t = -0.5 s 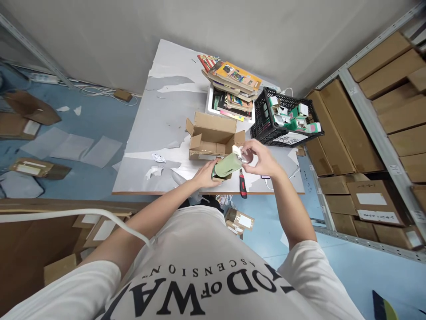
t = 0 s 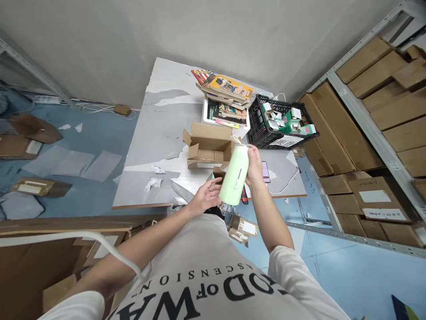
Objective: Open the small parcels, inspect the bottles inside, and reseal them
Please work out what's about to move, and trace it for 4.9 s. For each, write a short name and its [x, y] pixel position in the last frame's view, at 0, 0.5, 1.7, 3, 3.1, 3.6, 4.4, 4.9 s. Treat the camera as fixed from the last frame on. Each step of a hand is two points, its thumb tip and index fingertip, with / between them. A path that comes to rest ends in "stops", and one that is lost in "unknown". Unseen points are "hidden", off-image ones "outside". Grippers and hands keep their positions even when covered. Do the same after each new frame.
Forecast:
light green bottle: [234, 175] [229, 179] [245, 172] [242, 178] [241, 177] [238, 177] [235, 171] [232, 174]
left hand: [220, 200]/[222, 180] [222, 205]/[220, 188] [244, 200]/[230, 187] [229, 193]/[231, 189] [230, 192]/[232, 189] [231, 198]/[226, 189] [224, 188]/[220, 173] [221, 193]/[218, 175]
right hand: [250, 148]/[246, 148] [247, 157]/[239, 153] [253, 162]/[255, 151] [259, 162]/[253, 154] [255, 161]/[253, 154] [255, 162]/[247, 154] [256, 163]/[256, 151] [244, 179]/[252, 165]

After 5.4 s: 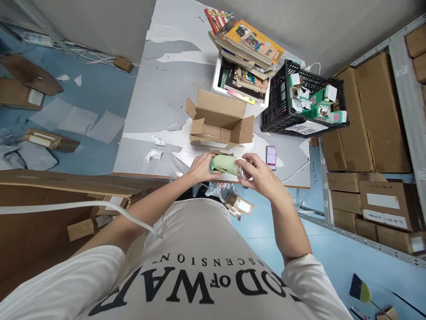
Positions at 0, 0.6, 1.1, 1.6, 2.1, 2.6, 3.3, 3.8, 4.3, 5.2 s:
small green product box: [215, 165] [218, 164] [218, 164] [221, 164] [220, 166] [226, 169] [328, 71] [313, 83] stops
brown cardboard parcel with white labels: [218, 122] [218, 122] [218, 122] [218, 122] [218, 122] [218, 122] [218, 122] [218, 122] [212, 129] [216, 154]
left hand: [219, 177]/[217, 158] [223, 175]/[219, 151] [220, 181]/[217, 150] [224, 171]/[223, 156] [224, 177]/[219, 149] [212, 174]/[211, 154] [200, 165]/[198, 158] [183, 146]/[172, 139] [186, 143]/[185, 134] [188, 175]/[189, 164]
right hand: [240, 177]/[232, 165] [223, 172]/[219, 161] [224, 175]/[221, 152] [224, 168]/[225, 151] [218, 176]/[214, 164] [237, 175]/[234, 162] [334, 66]/[350, 63] [307, 95]/[337, 79] [221, 157]/[221, 149] [230, 179]/[232, 171]

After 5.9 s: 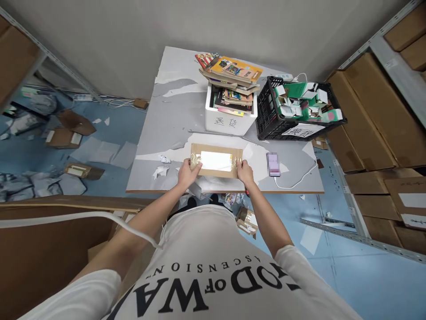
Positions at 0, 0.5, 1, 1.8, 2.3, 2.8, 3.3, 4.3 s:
red and black utility knife: [247, 190] hidden hidden [211, 161] [222, 162] [211, 161] [243, 164] [257, 174]
left hand: [200, 165]/[192, 160] [197, 171]/[190, 168] [205, 170]/[194, 162] [208, 178]/[212, 173] [208, 178]/[212, 173] [208, 178]/[211, 173] [207, 178]/[210, 173] [179, 179]/[175, 171]

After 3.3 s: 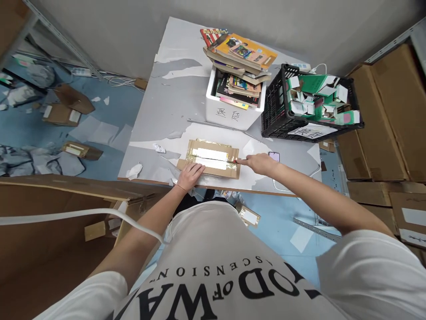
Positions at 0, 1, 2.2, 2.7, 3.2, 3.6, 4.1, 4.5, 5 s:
brown cardboard parcel with white labels: [212, 159] [212, 160] [212, 162] [215, 164] [253, 249] [243, 240] [258, 219] [258, 219] hidden
red and black utility knife: [241, 162] [255, 172] stops
crumpled white paper scrap: [134, 171] [134, 171] [173, 155] [182, 156] [230, 214] hidden hidden hidden hidden
left hand: [200, 173]/[205, 167] [171, 171]/[167, 162] [177, 154]/[175, 153] [189, 155]/[191, 154] [235, 226]/[237, 213] [240, 227]/[235, 216] [238, 203]/[235, 190] [208, 172]/[210, 164] [145, 196]/[143, 189]
right hand: [248, 164]/[234, 162] [257, 175]/[258, 172] [246, 172]/[241, 169] [245, 178]/[235, 175] [277, 294]/[258, 267] [254, 270]/[254, 264] [261, 223]/[262, 219] [248, 175]/[250, 171] [198, 160]/[201, 153]

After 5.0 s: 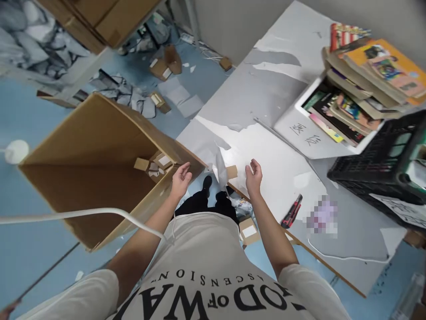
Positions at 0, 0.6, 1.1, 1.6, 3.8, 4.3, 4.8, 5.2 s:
taped brown cardboard parcel with white labels: hidden [163, 159] [163, 159] [163, 159] [102, 165] [90, 177] [218, 170] [273, 180]
left hand: [191, 173]/[190, 163] [134, 184]/[140, 174] [100, 191]/[106, 186] [133, 173]/[132, 174] unknown
right hand: [248, 167]/[252, 160] [189, 164]/[197, 156] [127, 161]/[130, 152] [160, 155]/[159, 152] [116, 148]/[122, 146] [115, 177]/[125, 155] unknown

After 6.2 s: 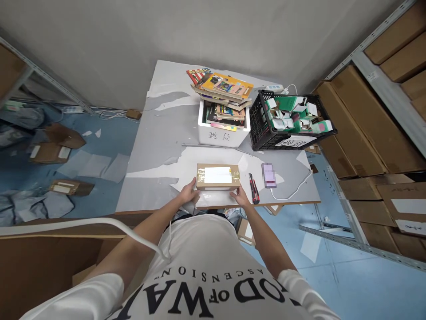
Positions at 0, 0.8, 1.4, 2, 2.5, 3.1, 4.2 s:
left hand: [201, 192]/[198, 178] [199, 181]/[198, 189] [198, 195]/[197, 185] [201, 180]/[199, 185] [202, 176]/[199, 183] [200, 189]/[200, 185] [196, 189]/[195, 185]
right hand: [229, 191]/[233, 180] [234, 181]/[232, 185] [235, 197]/[236, 187] [238, 181]/[238, 183] [238, 178]/[237, 181] [234, 188]/[235, 183] [236, 192]/[236, 186]

